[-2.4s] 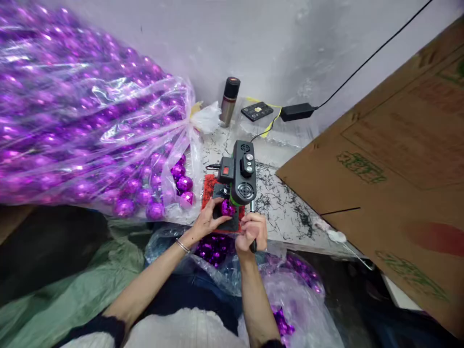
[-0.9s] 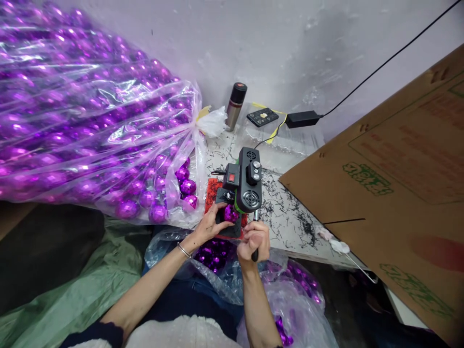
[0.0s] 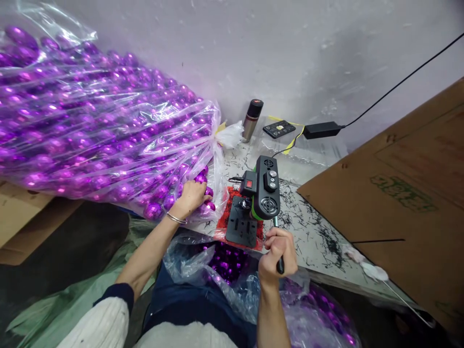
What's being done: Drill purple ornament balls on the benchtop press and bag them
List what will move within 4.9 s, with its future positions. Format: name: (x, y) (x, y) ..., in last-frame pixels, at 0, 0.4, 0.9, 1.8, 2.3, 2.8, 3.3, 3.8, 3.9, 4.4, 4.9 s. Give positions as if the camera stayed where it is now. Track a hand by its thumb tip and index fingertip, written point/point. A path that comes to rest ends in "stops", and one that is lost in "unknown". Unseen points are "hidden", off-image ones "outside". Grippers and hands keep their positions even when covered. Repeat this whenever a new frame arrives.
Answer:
drill press lever with black grip: (279, 253) (278, 253) (279, 253) (281, 255) (276, 255) (274, 256) (274, 254) (291, 250) (285, 254) (277, 252) (287, 252)
purple ornament ball: (207, 193) (207, 181) (232, 225) (246, 220) (246, 222) (246, 222) (247, 222) (244, 228) (244, 245) hidden hidden
purple ornament ball: (201, 179) (201, 179) (201, 179) (201, 179) (201, 179) (201, 179) (201, 179) (201, 179) (201, 179) (209, 183) (220, 197)
left hand: (210, 195)/(206, 189) (210, 187)/(210, 171) (236, 234)/(231, 215) (246, 231)/(246, 213) (247, 234)/(246, 212) (248, 234)/(247, 213) (249, 234)/(248, 213) (244, 241)/(248, 221) (241, 259)/(246, 233) (212, 176)/(207, 176) (220, 199)/(214, 186)
right hand: (279, 238)/(263, 247) (277, 239)/(262, 247) (277, 238)/(262, 246) (278, 238)/(263, 247) (275, 243)/(258, 246) (275, 246)/(259, 247) (274, 245)/(259, 247) (288, 232)/(271, 242) (285, 235)/(268, 244) (277, 237)/(262, 246) (286, 230)/(268, 242)

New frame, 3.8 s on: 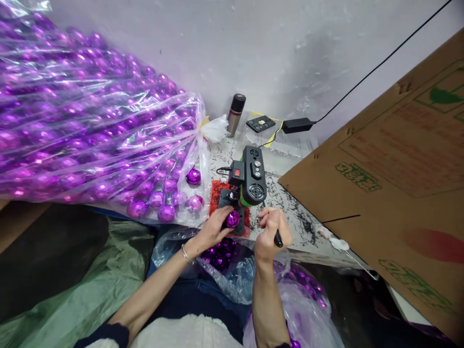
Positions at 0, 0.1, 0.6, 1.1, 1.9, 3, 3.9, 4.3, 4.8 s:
drill press lever with black grip: (275, 232) (270, 237) (263, 236) (272, 235) (273, 235) (259, 239) (265, 237) stops
purple ornament ball: (232, 219) (233, 235) hidden hidden hidden hidden hidden hidden hidden
purple ornament ball: (194, 177) (194, 177) (196, 179) (206, 190) (231, 215) (233, 213) (234, 213) (234, 249) hidden
left hand: (233, 232)/(236, 212) (231, 249)/(235, 224) (199, 172)/(193, 172) (208, 193)/(202, 181) (232, 223)/(230, 206) (236, 222)/(232, 205) (238, 220)/(234, 203) (231, 253)/(237, 234) (200, 209)/(197, 202)
right hand: (272, 216)/(258, 228) (270, 219)/(255, 230) (263, 223)/(250, 233) (270, 215)/(255, 228) (271, 216)/(256, 229) (260, 230)/(245, 233) (266, 223)/(252, 231) (267, 221)/(252, 232) (264, 224)/(250, 232)

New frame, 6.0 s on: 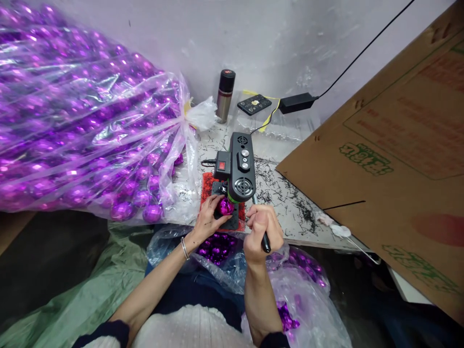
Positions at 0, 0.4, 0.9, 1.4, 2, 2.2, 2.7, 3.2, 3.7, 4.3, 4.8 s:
drill press lever with black grip: (264, 236) (252, 236) (252, 236) (245, 235) (255, 235) (254, 235) (254, 235) (265, 233) (263, 235) (255, 236) (252, 235)
purple ornament ball: hidden hidden hidden hidden hidden (179, 154) (179, 156) (213, 206) (222, 205) (227, 206) (228, 206)
left hand: (228, 214)/(224, 196) (231, 216)/(226, 198) (232, 217)/(226, 198) (231, 214)/(226, 196) (203, 212)/(211, 200) (179, 157)/(181, 153) (186, 155)/(181, 148) (217, 208)/(212, 197) (227, 212)/(223, 196) (231, 214)/(225, 196) (233, 215)/(226, 196)
right hand: (260, 214)/(245, 228) (253, 225)/(237, 230) (253, 227)/(238, 231) (249, 227)/(236, 229) (253, 221)/(240, 230) (254, 220)/(239, 229) (253, 220)/(239, 230) (263, 207)/(247, 223) (258, 213)/(244, 226) (253, 222)/(238, 228) (252, 226)/(237, 229)

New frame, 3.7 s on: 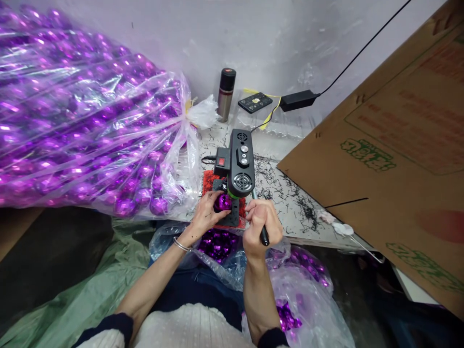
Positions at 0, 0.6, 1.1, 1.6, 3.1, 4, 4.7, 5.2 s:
drill press lever with black grip: (262, 229) (255, 232) (251, 231) (245, 229) (257, 231) (257, 232) (252, 231) (245, 230)
purple ornament ball: hidden hidden hidden hidden (205, 202) (222, 202) (228, 204) (228, 204)
left hand: (228, 209)/(224, 193) (232, 212)/(226, 194) (233, 213)/(227, 194) (234, 211)/(229, 193) (198, 195)/(206, 190) (227, 209)/(221, 192) (232, 212)/(226, 195) (232, 211)/(226, 195)
right hand: (257, 208)/(244, 221) (252, 217)/(238, 224) (252, 222)/(237, 225) (247, 222)/(236, 225) (255, 215)/(241, 225) (254, 215)/(240, 224) (252, 222)/(237, 226) (247, 223)/(235, 225)

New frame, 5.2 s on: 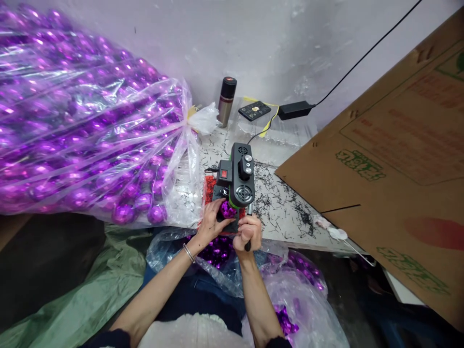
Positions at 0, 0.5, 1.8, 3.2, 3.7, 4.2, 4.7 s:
drill press lever with black grip: (248, 237) (266, 235) (260, 238) (267, 235) (257, 239) (254, 239) (248, 235)
purple ornament ball: (228, 210) (229, 229) hidden hidden hidden hidden hidden
purple ornament ball: hidden hidden (180, 153) (223, 206) (228, 209) (229, 210) (229, 206)
left hand: (231, 217)/(226, 200) (229, 240)/(234, 221) (184, 152)/(180, 146) (228, 215)/(221, 196) (232, 217)/(225, 199) stops
right hand: (250, 230)/(237, 232) (263, 216)/(249, 230) (259, 221)/(245, 233) (262, 215)/(249, 228) (256, 224)/(242, 232) (253, 229)/(240, 231) (251, 228)/(239, 231)

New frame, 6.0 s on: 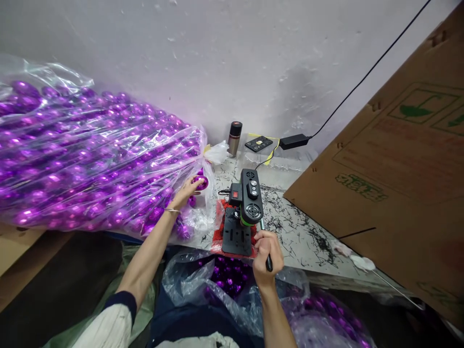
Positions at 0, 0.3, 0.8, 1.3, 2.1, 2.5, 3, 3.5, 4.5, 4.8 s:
purple ornament ball: (201, 182) (207, 209) (215, 244) (223, 240) (224, 231) (233, 229) (238, 230) stops
left hand: (203, 180)/(202, 178) (202, 205)/(207, 208) (224, 245)/(222, 236) (220, 234)/(222, 230) (221, 226)/(220, 221) (238, 236)/(230, 222) (243, 240)/(237, 222) stops
right hand: (265, 240)/(254, 253) (266, 241)/(254, 252) (266, 240)/(254, 251) (267, 240)/(255, 251) (266, 242)/(254, 251) (265, 243)/(253, 250) (265, 242)/(254, 251) (265, 245)/(252, 250) (264, 250)/(252, 254) (264, 249)/(252, 254)

